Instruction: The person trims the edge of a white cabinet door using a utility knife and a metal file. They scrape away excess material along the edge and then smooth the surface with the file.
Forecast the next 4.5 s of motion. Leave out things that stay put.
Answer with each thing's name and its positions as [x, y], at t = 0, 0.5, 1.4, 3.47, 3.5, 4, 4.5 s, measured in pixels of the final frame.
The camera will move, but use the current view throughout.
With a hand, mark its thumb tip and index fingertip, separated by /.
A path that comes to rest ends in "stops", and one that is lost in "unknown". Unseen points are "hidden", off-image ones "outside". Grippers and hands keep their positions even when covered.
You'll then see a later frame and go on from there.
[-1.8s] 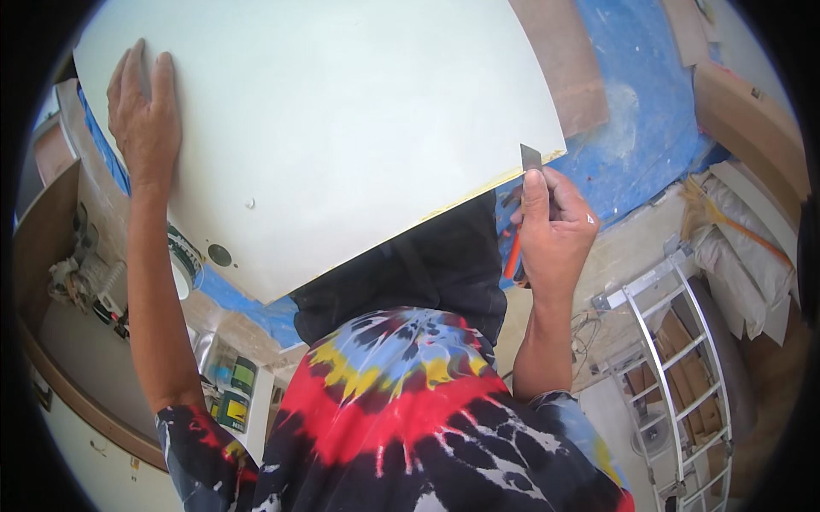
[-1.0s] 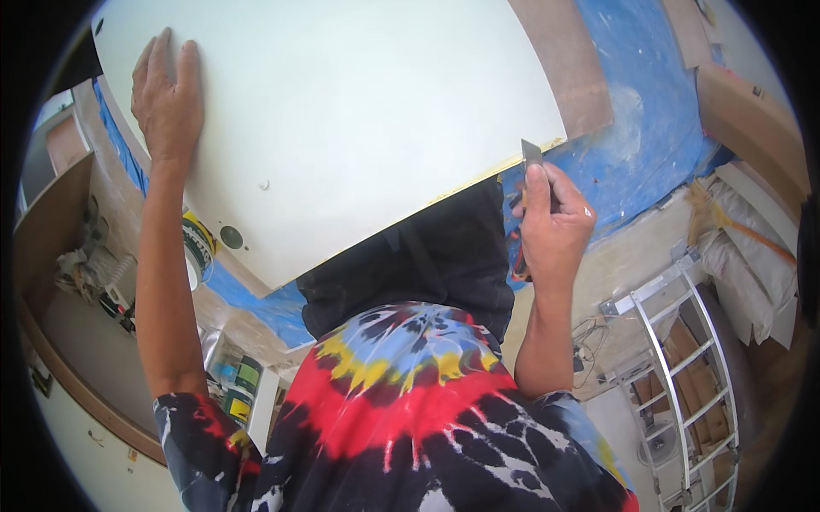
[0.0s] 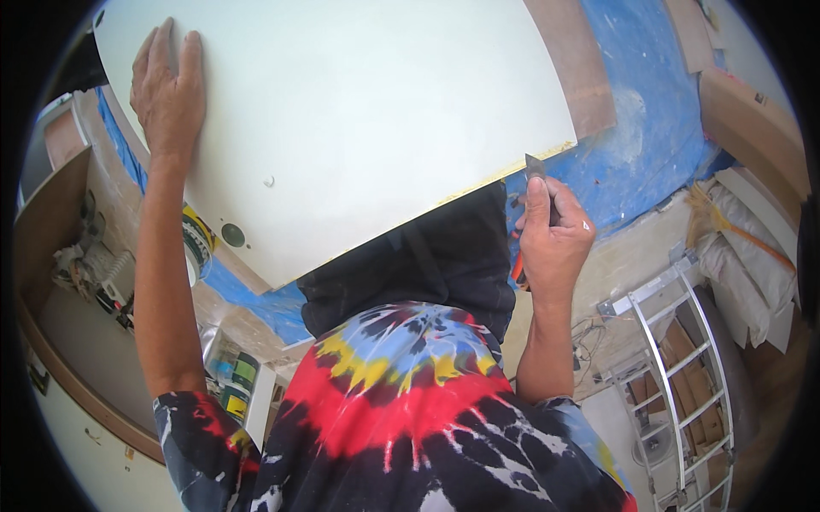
black and orange utility knife: [541, 205] [536, 204] [530, 201] [516, 213] [507, 209] [520, 222] [522, 235]
right hand: [532, 182]/[531, 185] [530, 178]/[526, 182] [521, 177]/[521, 181] [497, 190]/[499, 191] [491, 191]/[493, 191] [540, 195]/[527, 188] [533, 207]/[521, 204]

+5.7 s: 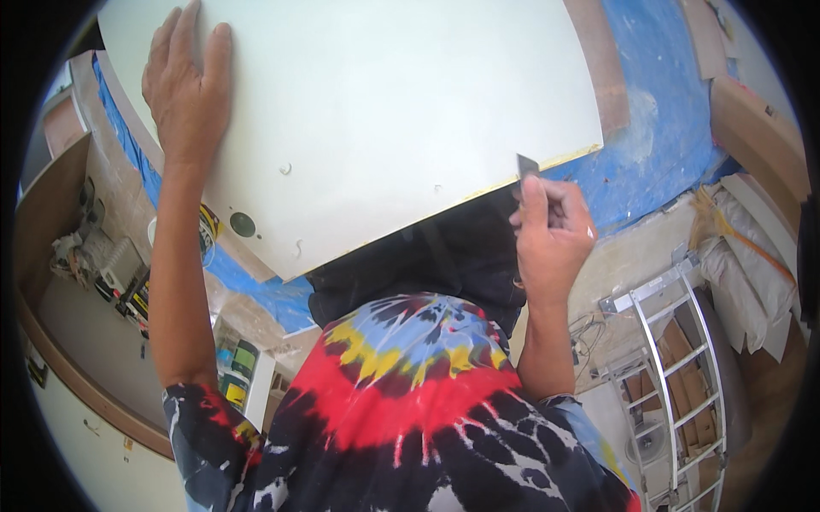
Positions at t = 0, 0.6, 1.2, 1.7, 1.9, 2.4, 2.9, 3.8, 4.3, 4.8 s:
black and orange utility knife: [533, 205] [520, 201] [511, 206] [510, 220] [503, 211] [501, 223] [492, 228] [470, 216] [468, 226] [467, 232]
right hand: [526, 183]/[527, 192] [513, 177]/[514, 188] [500, 183]/[500, 191] [501, 199]/[502, 205] [494, 187]/[498, 194] [488, 201]/[491, 209] [482, 206]/[486, 213] [459, 194]/[467, 204] [455, 206]/[464, 218] [453, 213]/[461, 222]

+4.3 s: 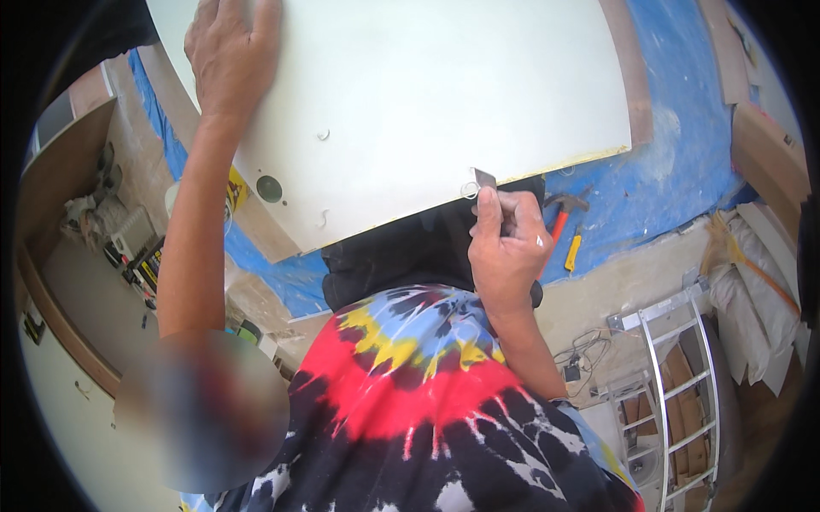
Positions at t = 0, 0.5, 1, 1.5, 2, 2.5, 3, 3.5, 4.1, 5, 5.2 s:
black and orange utility knife: [492, 214] [491, 220] [487, 224] [475, 214] [470, 230] [478, 275] [472, 221] [476, 220] [468, 226] [448, 211] [457, 222]
right hand: [481, 193]/[488, 206] [478, 199]/[485, 210] [476, 204]/[483, 215] [470, 192]/[476, 205] [464, 225]/[474, 222] [493, 235]/[482, 234] [483, 189]/[481, 195] [473, 194]/[476, 204] [464, 202]/[468, 212] [444, 187]/[449, 200] [452, 199]/[456, 210]

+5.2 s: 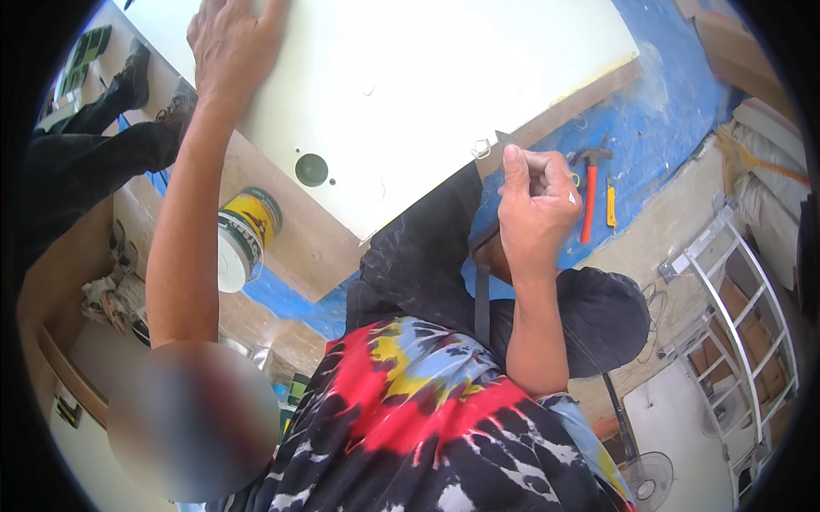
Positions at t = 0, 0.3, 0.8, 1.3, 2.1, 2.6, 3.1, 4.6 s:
black and orange utility knife: [518, 173] [509, 176] [501, 187] [498, 185] [482, 197] [501, 201] [482, 199] [456, 193]
right hand: [506, 150]/[512, 163] [490, 148]/[497, 162] [490, 166]/[497, 178] [483, 162]/[491, 175] [471, 174]/[479, 189] [492, 175]/[495, 186] [470, 176]/[479, 190] [445, 168]/[455, 185]

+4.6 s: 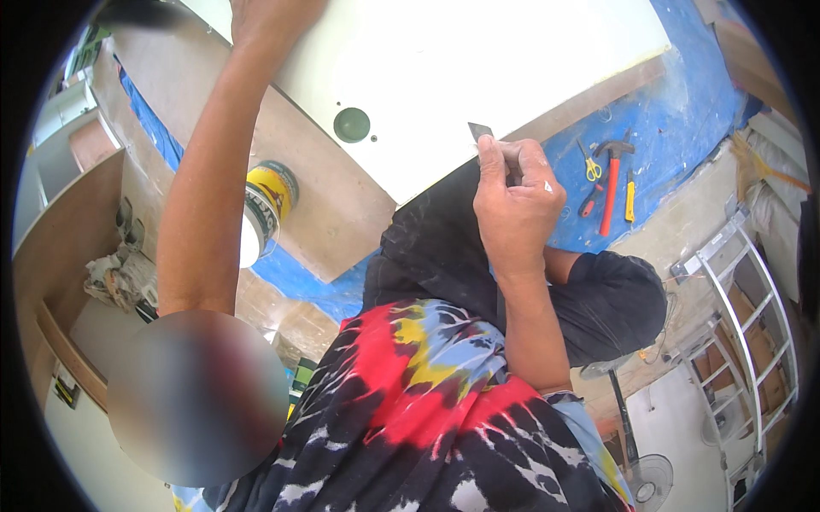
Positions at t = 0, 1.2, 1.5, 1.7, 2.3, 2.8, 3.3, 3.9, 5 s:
black and orange utility knife: [497, 165] [482, 174] [486, 195] [469, 181] [466, 185] [464, 201] [460, 211] [452, 214] [465, 217]
right hand: [487, 139]/[496, 157] [469, 153]/[480, 169] [476, 177]/[483, 189] [457, 164]/[468, 177] [457, 161]/[467, 179] [448, 177]/[460, 191] [446, 188]/[458, 204] [434, 192]/[448, 208] [449, 197]/[455, 197]

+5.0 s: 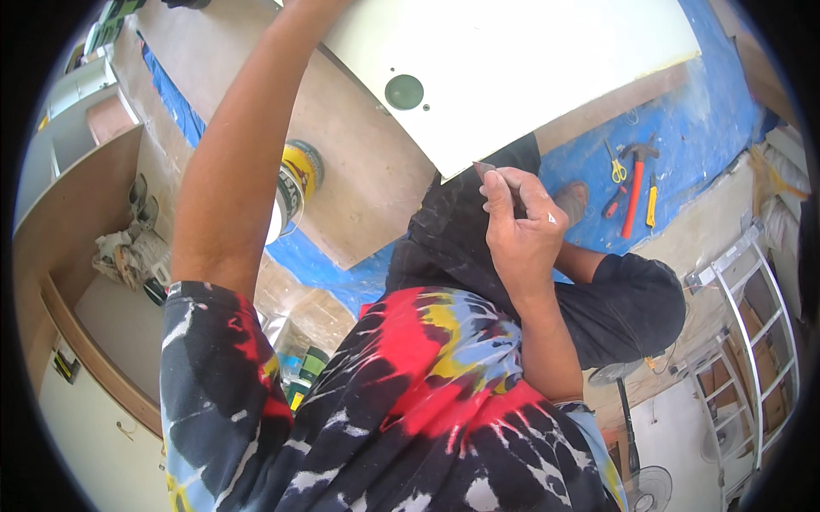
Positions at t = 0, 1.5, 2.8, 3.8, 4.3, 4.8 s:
black and orange utility knife: [505, 200] [485, 201] [455, 222] [592, 216] [606, 215] [606, 215]
red-handled claw hammer: [637, 186] [637, 186] [637, 186] [637, 186] [631, 173] [644, 171]
right hand: [490, 178]/[495, 179] [473, 179]/[482, 190] [452, 192]/[464, 199] [584, 193]/[582, 193] [620, 181]/[625, 180] [648, 187]/[653, 184]

